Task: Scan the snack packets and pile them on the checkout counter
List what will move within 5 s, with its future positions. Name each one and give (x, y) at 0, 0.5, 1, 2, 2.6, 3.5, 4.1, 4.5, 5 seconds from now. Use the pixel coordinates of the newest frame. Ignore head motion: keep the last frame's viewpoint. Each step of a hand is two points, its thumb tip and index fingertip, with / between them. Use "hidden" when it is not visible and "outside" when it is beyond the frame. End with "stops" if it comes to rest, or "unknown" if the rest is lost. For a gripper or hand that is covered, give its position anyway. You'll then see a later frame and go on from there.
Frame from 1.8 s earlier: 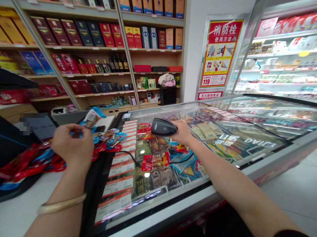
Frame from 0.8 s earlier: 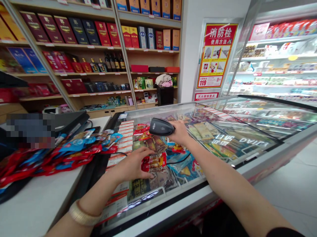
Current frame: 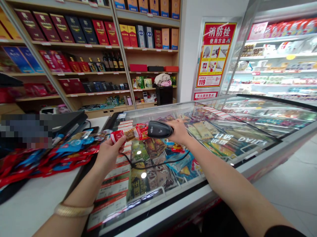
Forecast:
red snack packet: (144, 137) (144, 137) (144, 137) (144, 137) (129, 136) (125, 133) (69, 121) (76, 129) hidden

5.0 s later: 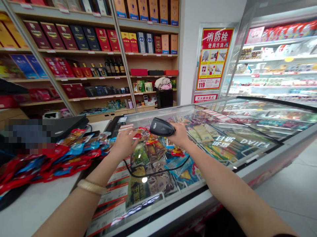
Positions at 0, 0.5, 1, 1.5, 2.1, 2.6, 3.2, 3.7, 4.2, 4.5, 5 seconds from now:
black barcode scanner: (161, 128) (161, 129) (161, 129) (159, 133) (158, 137) (160, 134) (161, 134) (163, 128) (163, 128) (162, 128) (156, 135)
red snack packet: (142, 133) (141, 133) (140, 133) (133, 137) (132, 139) (112, 130) (68, 137) hidden hidden hidden hidden
red snack packet: (152, 141) (152, 141) (152, 141) (152, 141) (152, 141) (152, 141) (152, 141) (152, 141) (153, 136) (138, 135) (135, 135)
left hand: (136, 138)/(138, 132) (137, 137)/(135, 139) (137, 137)/(136, 135) (125, 138)/(121, 135) (128, 138)/(122, 132) (114, 134)/(113, 131) (77, 140)/(77, 144) (125, 140)/(127, 134) (150, 148)/(153, 141) (135, 138)/(133, 129) (134, 138)/(132, 129)
right hand: (163, 135)/(165, 132) (163, 136)/(164, 132) (164, 136)/(164, 132) (163, 139)/(161, 133) (164, 140)/(162, 136) (164, 140)/(162, 134) (165, 139)/(163, 134) (167, 134)/(167, 129) (167, 134)/(165, 129) (166, 135)/(165, 130) (161, 141)/(160, 137)

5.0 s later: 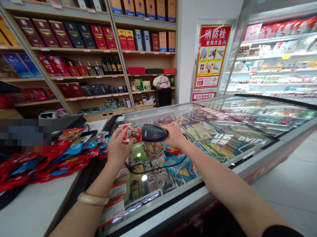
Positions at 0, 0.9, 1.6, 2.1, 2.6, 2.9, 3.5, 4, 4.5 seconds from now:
black barcode scanner: (154, 134) (162, 123) (168, 118) (166, 120) (167, 119) (159, 127) (150, 142) (157, 131) (161, 125)
red snack packet: (133, 134) (120, 148) (128, 153) stops
red snack packet: (174, 151) (174, 151) (174, 151) (166, 137) (140, 134) (125, 136) (121, 138) (118, 139) (119, 142)
left hand: (132, 137)/(130, 128) (114, 141)/(118, 134) (174, 143)/(165, 134) (163, 146)/(162, 144) (139, 138)/(135, 135) (128, 140)/(127, 135) unknown
right hand: (159, 139)/(158, 135) (165, 129)/(166, 127) (169, 124)/(171, 122) (167, 126)/(169, 123) (168, 126)/(169, 123) (162, 133)/(161, 127) (158, 142)/(154, 137) (161, 137)/(159, 130) (165, 131)/(164, 125)

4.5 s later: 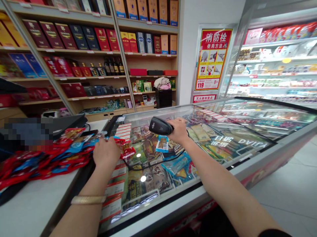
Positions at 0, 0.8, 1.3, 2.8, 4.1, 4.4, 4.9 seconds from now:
red snack packet: (119, 142) (114, 152) stops
blue snack packet: (162, 144) (162, 146) (129, 129) (112, 140) (110, 144) stops
red snack packet: hidden hidden hidden hidden hidden (72, 141) (105, 127)
left hand: (114, 144)/(113, 142) (161, 151)/(161, 144) (131, 138)/(126, 128) (110, 142)/(110, 138) (74, 138)/(60, 135) (76, 140)/(66, 140) (90, 129)/(97, 139)
right hand: (164, 132)/(163, 126) (165, 131)/(164, 125) (163, 132)/(163, 128) (163, 136)/(163, 134) (164, 136)/(163, 132) stops

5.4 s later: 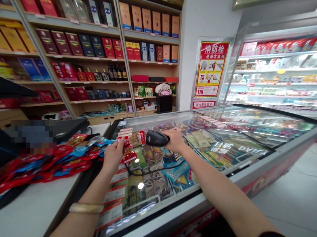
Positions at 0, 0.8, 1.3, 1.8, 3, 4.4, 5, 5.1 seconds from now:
black barcode scanner: (157, 139) (167, 127) (164, 131) (163, 132) (159, 140) (162, 134) (161, 136) (160, 138)
red snack packet: (129, 157) (129, 157) (131, 156) (127, 141) (128, 144) (158, 145) stops
blue snack packet: (112, 148) (112, 148) (112, 148) hidden hidden (115, 145) (123, 142) (124, 138)
red snack packet: (134, 140) (152, 151) (150, 156) stops
left hand: (125, 137)/(124, 149) (149, 154)/(155, 150) (132, 161)/(136, 150) (124, 141)/(122, 137) (125, 148)/(127, 151) (124, 147)/(121, 142) (119, 144)/(121, 142) (120, 142)/(122, 140)
right hand: (162, 144)/(160, 138) (169, 133)/(170, 129) (168, 136)/(166, 131) (167, 137)/(165, 133) (163, 144)/(161, 138) (166, 139)/(165, 135) (165, 142)/(163, 136) (165, 143)/(162, 137)

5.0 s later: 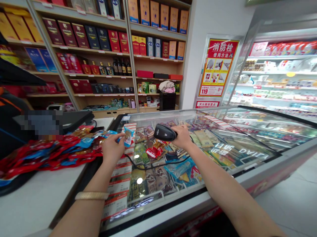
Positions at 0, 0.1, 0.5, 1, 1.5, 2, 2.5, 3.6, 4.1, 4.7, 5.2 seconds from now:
black barcode scanner: (165, 133) (164, 134) (162, 137) (162, 137) (165, 132) (164, 133) (167, 130) (160, 138) (163, 133) (177, 125) (174, 127)
red snack packet: hidden hidden hidden hidden (119, 148) (127, 143) (128, 136) (132, 133) (134, 134) (156, 143) (156, 143)
blue snack packet: (128, 136) (129, 132) (134, 131) (135, 131) (151, 143) (148, 145) stops
left hand: (123, 138)/(125, 137) (124, 136)/(126, 135) (130, 136)/(132, 135) (132, 137)/(133, 136) (145, 145)/(145, 138) (126, 148)/(124, 144) (130, 142)/(126, 131) (136, 136)/(130, 135) (139, 136)/(133, 135) (151, 145)/(147, 135) (114, 146)/(111, 137)
right hand: (169, 139)/(167, 133) (168, 140)/(166, 134) (167, 142)/(164, 136) (166, 142)/(164, 136) (169, 138)/(168, 133) (169, 138)/(167, 133) (170, 136)/(170, 131) (165, 143)/(163, 137) (166, 140)/(166, 133) (179, 131)/(180, 129) (178, 133)/(177, 130)

